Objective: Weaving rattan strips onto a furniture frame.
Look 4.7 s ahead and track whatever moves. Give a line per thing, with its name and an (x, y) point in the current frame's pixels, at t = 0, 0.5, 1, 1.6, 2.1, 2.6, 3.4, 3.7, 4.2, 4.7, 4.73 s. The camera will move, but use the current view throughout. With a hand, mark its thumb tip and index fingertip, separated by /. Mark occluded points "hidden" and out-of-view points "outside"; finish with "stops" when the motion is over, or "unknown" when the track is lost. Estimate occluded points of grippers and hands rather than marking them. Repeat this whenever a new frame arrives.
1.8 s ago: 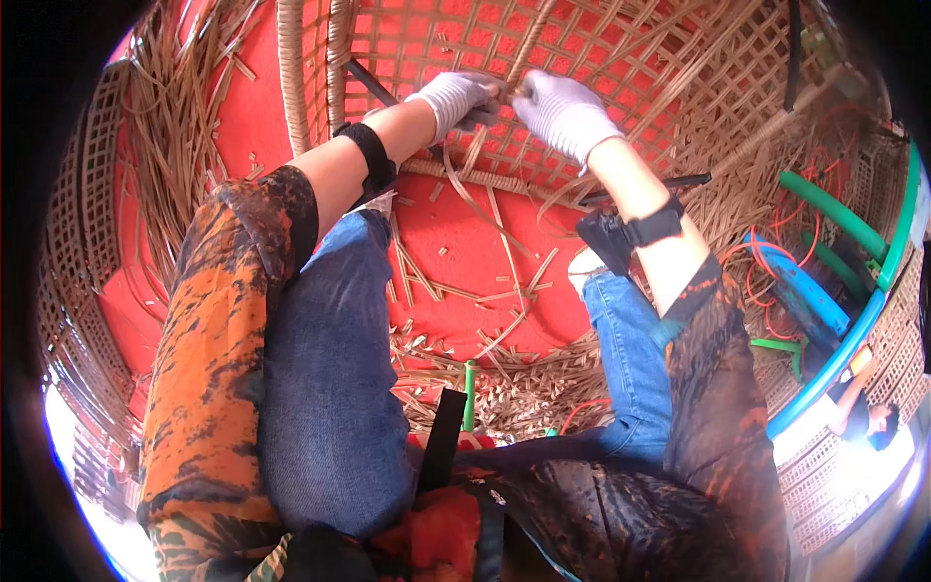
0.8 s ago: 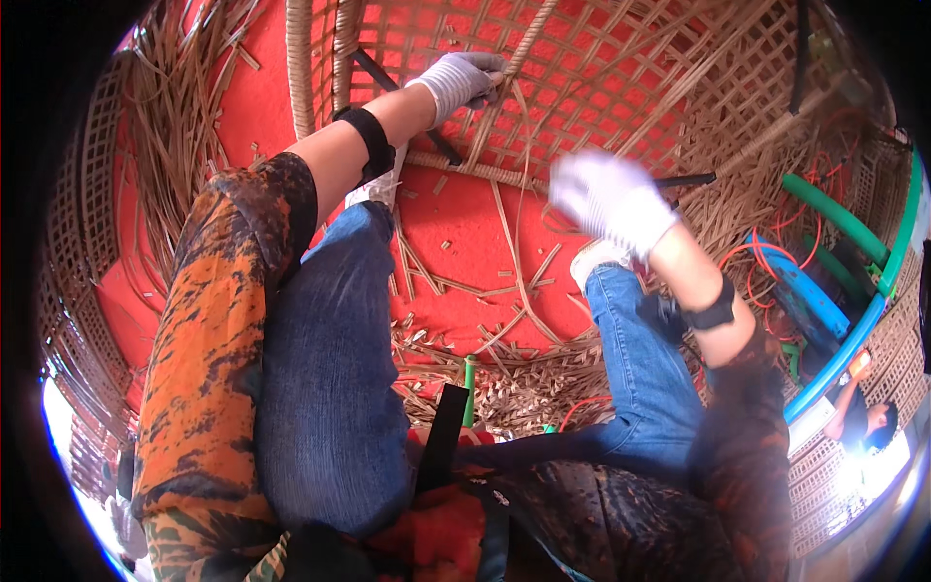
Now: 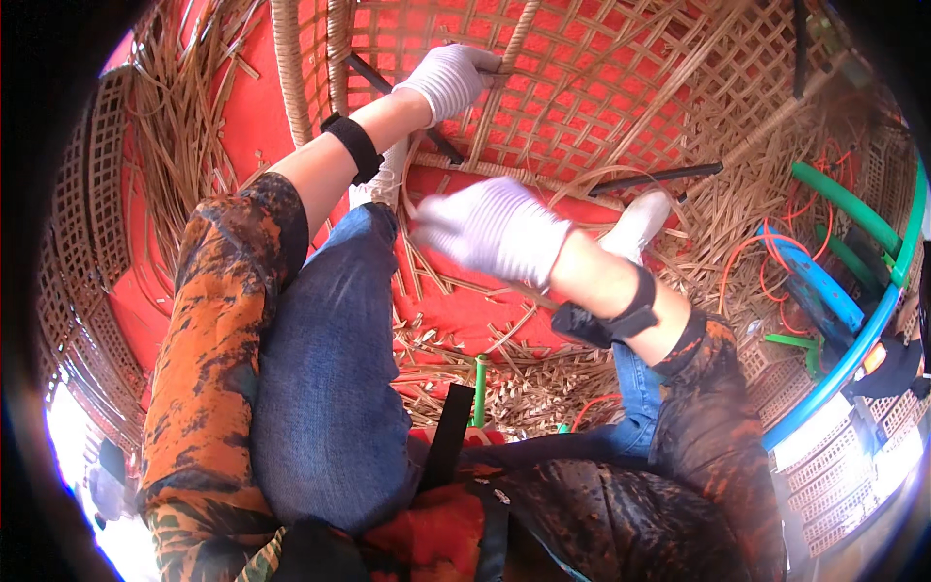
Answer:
long tan rattan strip: (454, 167) (476, 194) (516, 202) (447, 206) (471, 143) (464, 237) (447, 168) (469, 229) (441, 213) (512, 166) (514, 179)
left hand: (499, 83)/(496, 69) (501, 83)/(501, 89) (520, 86)/(514, 82) (493, 86)/(498, 84) (501, 89)/(502, 100) (513, 106)/(502, 89) (492, 97)/(495, 105) (516, 114)/(505, 105) (492, 100)/(495, 105) (506, 108)/(502, 109) (509, 111)/(503, 110)
right hand: (440, 217)/(447, 208) (518, 81)/(510, 77) (493, 308)/(499, 297) (521, 176)/(523, 167) (514, 151)/(524, 153) (466, 397)/(473, 382) (507, 129)/(519, 126) (474, 331)/(484, 321) (524, 103)/(507, 90) (507, 238)/(520, 239) (506, 263)/(518, 265)

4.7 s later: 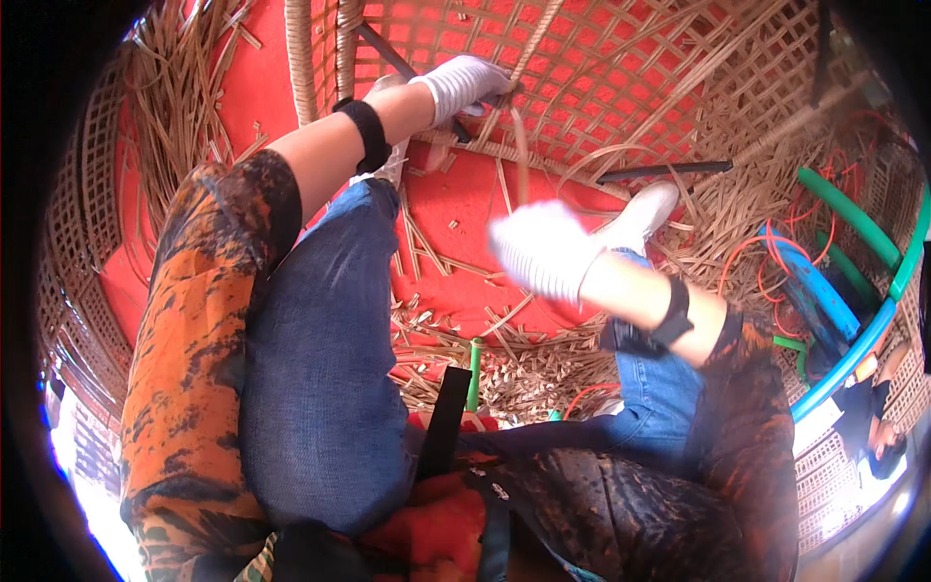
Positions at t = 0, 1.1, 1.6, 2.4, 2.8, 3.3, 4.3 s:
long tan rattan strip: (521, 160) (480, 193) (532, 217) (479, 155) (432, 171) (445, 159) (485, 199)
left hand: (519, 91)/(512, 90) (497, 93)/(504, 98) (512, 105)/(504, 89) (520, 110)/(513, 96) (496, 87)/(500, 91) (496, 94)/(498, 95) (490, 100)/(498, 103)
right hand: (510, 246)/(522, 249) (515, 97)/(516, 86) (479, 397)/(482, 389) (480, 195)/(492, 192) (535, 96)/(526, 78) (501, 173)/(513, 176) (504, 109)/(503, 98)

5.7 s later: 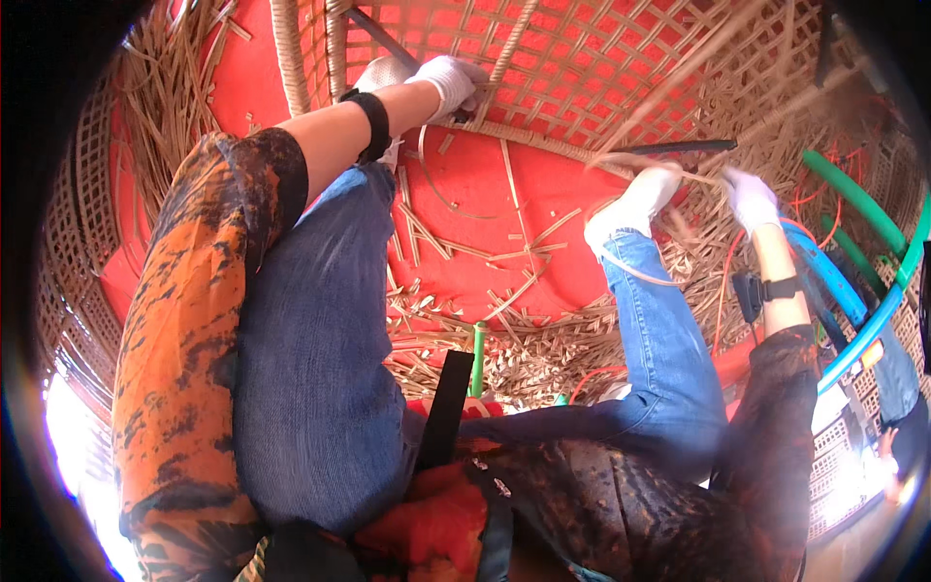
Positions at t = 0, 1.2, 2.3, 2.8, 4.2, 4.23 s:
long tan rattan strip: (626, 162) (500, 143) (440, 184) (475, 188) (492, 178) (492, 178)
left hand: (473, 88)/(490, 83) (485, 103)/(483, 100) (476, 90)/(481, 96) (496, 113)/(474, 106) (466, 85)/(459, 87) (465, 83)/(456, 84)
right hand: (732, 189)/(728, 182) (477, 191)/(494, 188) (485, 104)/(491, 90) (488, 249)/(503, 247) (496, 104)/(490, 107) (495, 108)/(492, 111)

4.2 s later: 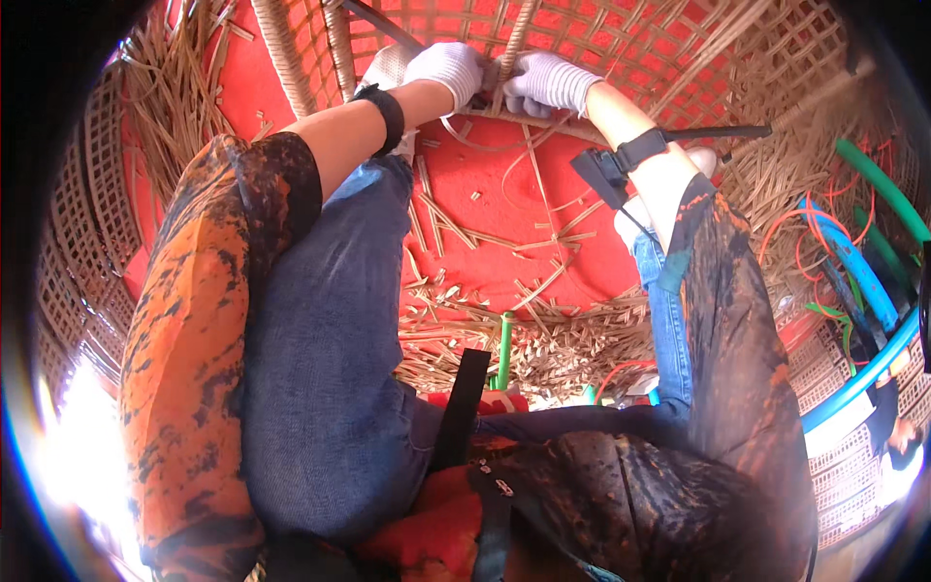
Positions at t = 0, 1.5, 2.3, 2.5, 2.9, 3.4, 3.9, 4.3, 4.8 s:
long tan rattan strip: (512, 164) (489, 148) (511, 179) (512, 208) (551, 205) (546, 130) (494, 104) (493, 99) (494, 118)
left hand: (477, 67)/(469, 69) (480, 84)/(468, 80) (489, 62)/(484, 58) (496, 85)/(487, 76) (493, 100)/(481, 91) (470, 102)/(473, 94) (471, 85)/(472, 83) (468, 84)/(461, 76) (474, 70)/(467, 64)
right hand: (510, 91)/(507, 95) (507, 86)/(493, 82) (504, 112)/(517, 111) (505, 157)/(517, 156) (599, 227)/(602, 230) (682, 142)/(677, 127) (498, 87)/(485, 83) (496, 93)/(487, 94) (496, 124)/(508, 119)

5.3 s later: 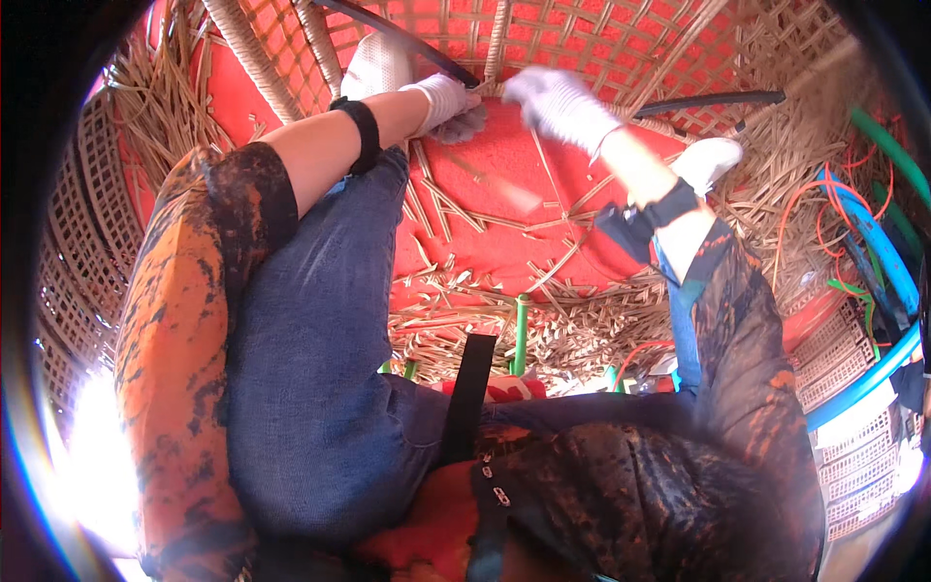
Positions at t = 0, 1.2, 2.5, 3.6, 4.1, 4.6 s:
long tan rattan strip: (495, 182) (465, 74) (484, 121) (463, 146) (469, 105) (460, 106)
left hand: (475, 98)/(473, 117) (432, 52)/(422, 49) (487, 76)/(462, 74) (470, 113)/(450, 117) (445, 130)/(428, 125) (439, 131)/(432, 121)
right hand: (500, 106)/(493, 103) (481, 84)/(462, 82) (495, 130)/(498, 152) (464, 192)/(472, 194) (484, 104)/(503, 105) (467, 102)/(490, 98)

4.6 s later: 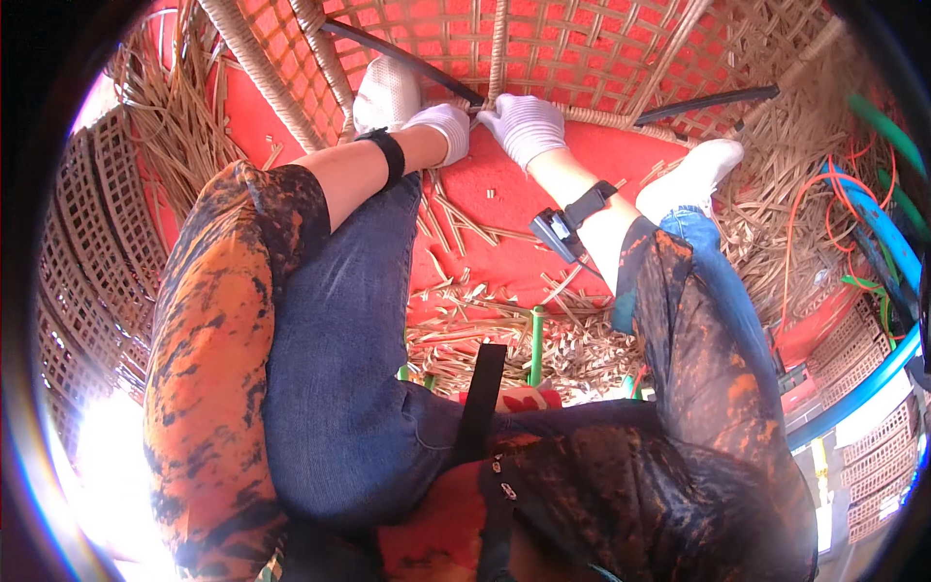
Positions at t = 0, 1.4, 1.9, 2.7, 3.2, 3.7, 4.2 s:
right hand: (482, 116)/(504, 113) (790, 5)/(783, 6) unknown

